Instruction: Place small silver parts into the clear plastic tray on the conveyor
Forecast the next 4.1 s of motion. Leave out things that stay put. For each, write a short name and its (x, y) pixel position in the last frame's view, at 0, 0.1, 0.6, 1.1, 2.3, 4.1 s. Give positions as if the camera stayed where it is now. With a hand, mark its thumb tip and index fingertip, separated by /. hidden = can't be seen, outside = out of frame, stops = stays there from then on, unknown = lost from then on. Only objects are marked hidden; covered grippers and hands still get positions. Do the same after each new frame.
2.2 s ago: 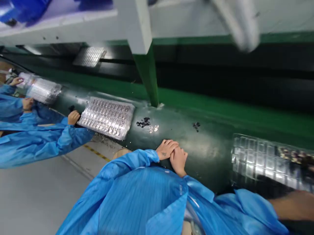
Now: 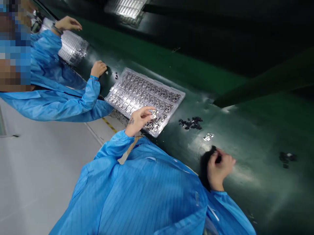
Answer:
left hand: (154, 117)/(155, 109) (153, 116)/(156, 109) (157, 116)/(159, 111) (205, 139)/(209, 135) (213, 148)/(222, 144) (193, 145)/(203, 139)
right hand: (216, 154)/(216, 149) (216, 154)/(217, 150) (219, 156)/(218, 150) (225, 160)/(223, 154) (228, 163)/(225, 156) (221, 164)/(219, 158)

